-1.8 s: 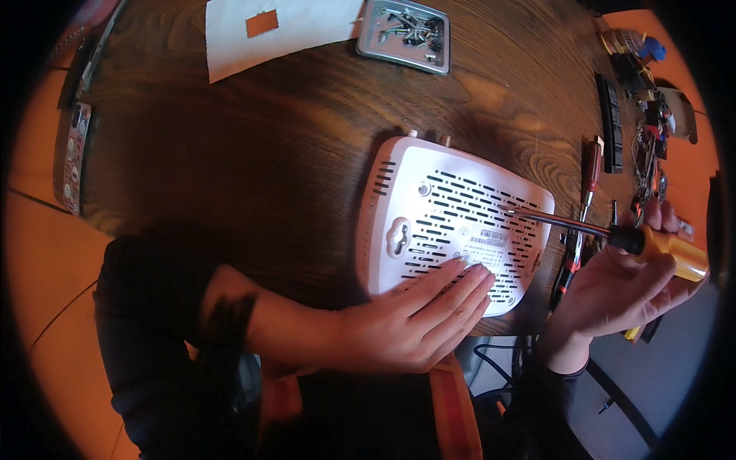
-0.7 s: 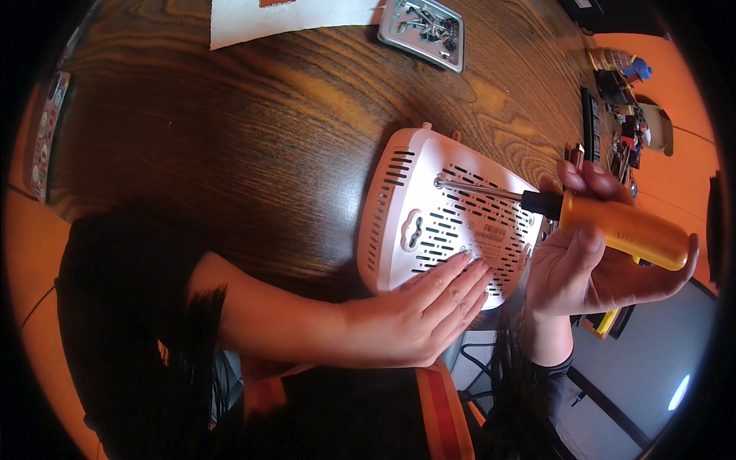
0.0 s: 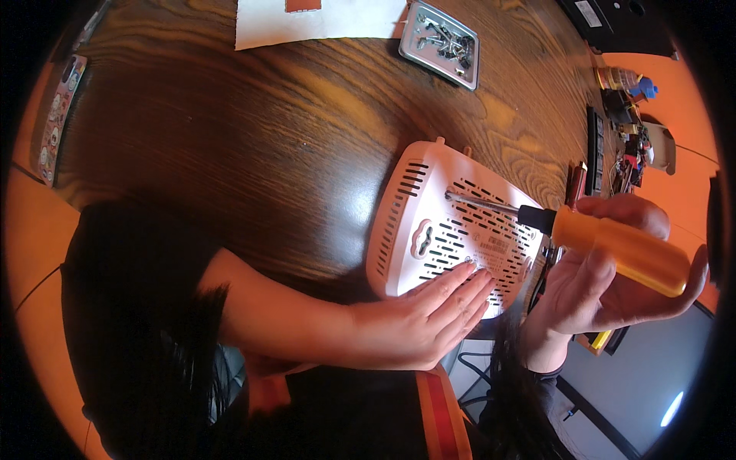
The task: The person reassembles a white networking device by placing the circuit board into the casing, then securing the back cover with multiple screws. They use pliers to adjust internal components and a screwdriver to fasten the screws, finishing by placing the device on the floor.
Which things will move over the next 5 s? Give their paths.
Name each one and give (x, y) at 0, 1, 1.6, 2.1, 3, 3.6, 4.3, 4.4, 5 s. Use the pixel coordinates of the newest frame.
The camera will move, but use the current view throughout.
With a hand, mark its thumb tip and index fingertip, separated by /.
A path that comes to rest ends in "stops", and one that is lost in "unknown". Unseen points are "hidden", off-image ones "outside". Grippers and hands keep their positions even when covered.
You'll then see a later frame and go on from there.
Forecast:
yellow-handled screwdriver: (566, 228) (565, 204) (562, 221) (563, 198) (557, 237) (564, 210) (601, 196) (600, 158) (550, 130)
left hand: (445, 334)/(477, 299) (441, 334)/(475, 297) (440, 335)/(474, 298) (440, 335)/(474, 299) (443, 333)/(475, 299) (441, 331)/(472, 299) (445, 329)/(473, 296) (451, 332)/(473, 314) (403, 39)/(440, 44)
right hand: (601, 261)/(706, 234) (604, 235)/(698, 185) (574, 239)/(690, 208) unknown

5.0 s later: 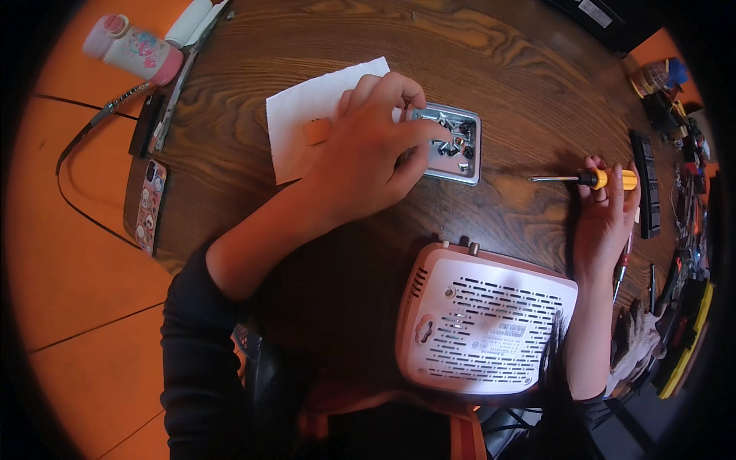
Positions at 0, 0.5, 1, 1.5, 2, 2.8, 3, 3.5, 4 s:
yellow-handled screwdriver: (590, 178) (585, 180) (589, 181) (579, 189) (578, 189) (584, 194) (575, 199) (578, 203) (579, 214)
small metal screw: hidden hidden (503, 195) (497, 193) (495, 189) (496, 197) (492, 202) (484, 198) (486, 200)
left hand: (412, 140)/(443, 137) (434, 147)/(436, 141) (479, 185)/(485, 177) (467, 188)/(476, 179) (467, 185)/(478, 178) (481, 185)/(491, 190) (478, 184)/(491, 192) (473, 186)/(484, 191) (472, 198)/(476, 193)
right hand: (617, 168)/(623, 157) (617, 169)/(622, 153) (625, 178)/(629, 160) (621, 183)/(625, 163) (620, 188)/(634, 166) (628, 194)/(630, 172) (626, 197)/(630, 172) (627, 209)/(644, 182) (629, 241)/(659, 207)

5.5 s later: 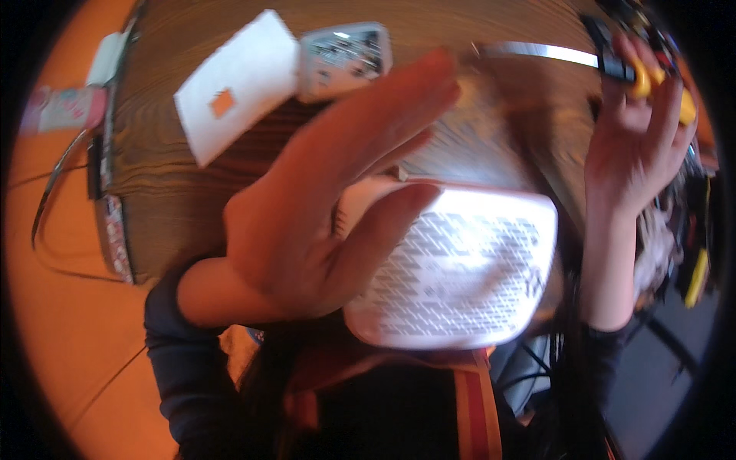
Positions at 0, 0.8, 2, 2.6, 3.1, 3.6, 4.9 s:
yellow-handled screwdriver: (609, 67) (580, 392) (582, 382) (588, 370) (580, 385) (591, 364) (578, 383)
small metal screw: (469, 49) (516, 310) (515, 311) (517, 308) (517, 314) (516, 308) (518, 306)
left hand: (408, 183)/(438, 64) (401, 319)/(432, 300) (406, 318)/(435, 301) stops

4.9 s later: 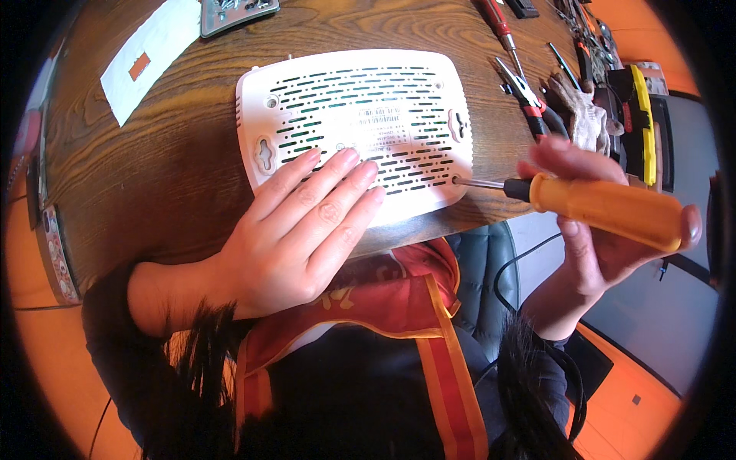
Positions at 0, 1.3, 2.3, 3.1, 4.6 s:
yellow-handled screwdriver: (563, 197) (542, 114) (540, 120) stops
left hand: (340, 225)/(364, 192) (220, 20)/(231, 8) (238, 14)/(240, 4) (247, 8)/(245, 5) (251, 7)/outside
right hand: (545, 194)/(679, 155) (568, 117)/(552, 98) stops

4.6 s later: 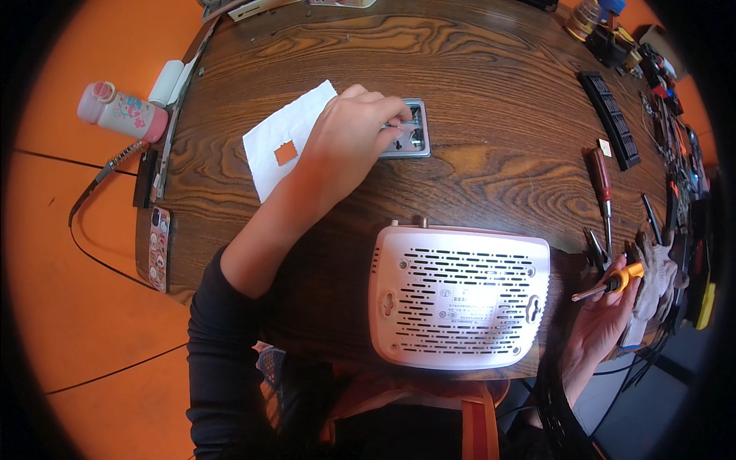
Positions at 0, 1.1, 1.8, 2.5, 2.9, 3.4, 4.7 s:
yellow-handled screwdriver: (613, 283) (586, 357) (567, 301) (632, 296) (592, 286) (609, 280) (597, 264)
small metal screw: hidden (499, 316) (486, 271) (588, 273) (500, 281) hidden hidden
left hand: (397, 129)/(400, 120) (482, 318)/(508, 284) (488, 302)/(526, 276) (465, 403)/(480, 397) (467, 321)/(492, 285) (408, 192)/(425, 160) (403, 120)/(410, 115)
right hand: (637, 283)/(629, 258) (607, 402)/(664, 393) (601, 321)/(622, 301) (651, 323)/(652, 297) (629, 287)/(635, 250) (634, 283)/(631, 258) (630, 269)/(628, 237)

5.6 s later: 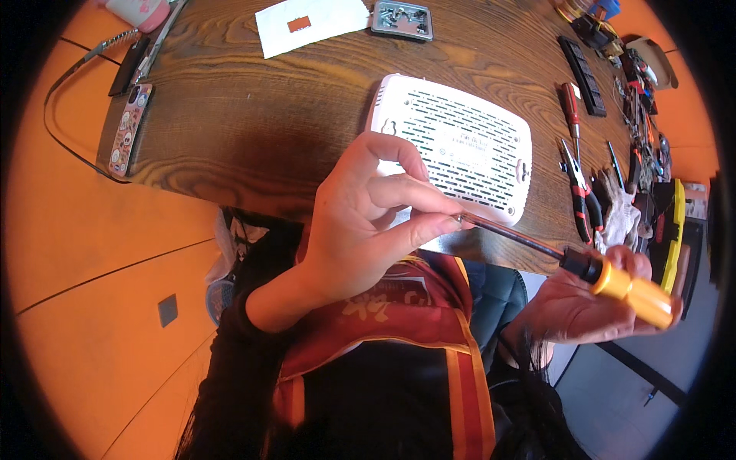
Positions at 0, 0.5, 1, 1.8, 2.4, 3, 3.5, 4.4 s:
yellow-handled screwdriver: (578, 263) (550, 246) (514, 176) (493, 191) (553, 186) (530, 203) (517, 178) (475, 145)
small metal screw: (458, 217) (430, 206) (391, 182) (384, 179) (405, 189) (401, 189) (399, 185) (379, 177)
left hand: (437, 221)/(441, 203) (429, 224)/(433, 179) (415, 218)/(372, 134) (418, 215)/(376, 141) (392, 199)/(394, 183) (382, 198)/(387, 185) (400, 216)/(364, 124) (400, 214)/(365, 130)
right hand: (627, 331)/(672, 296) (601, 281)/(667, 267) (556, 186)/(657, 141) (526, 210)/(616, 153) (630, 202)/(663, 150) (624, 239)/(658, 164) (583, 210)/(632, 141) (493, 138)/(576, 47)

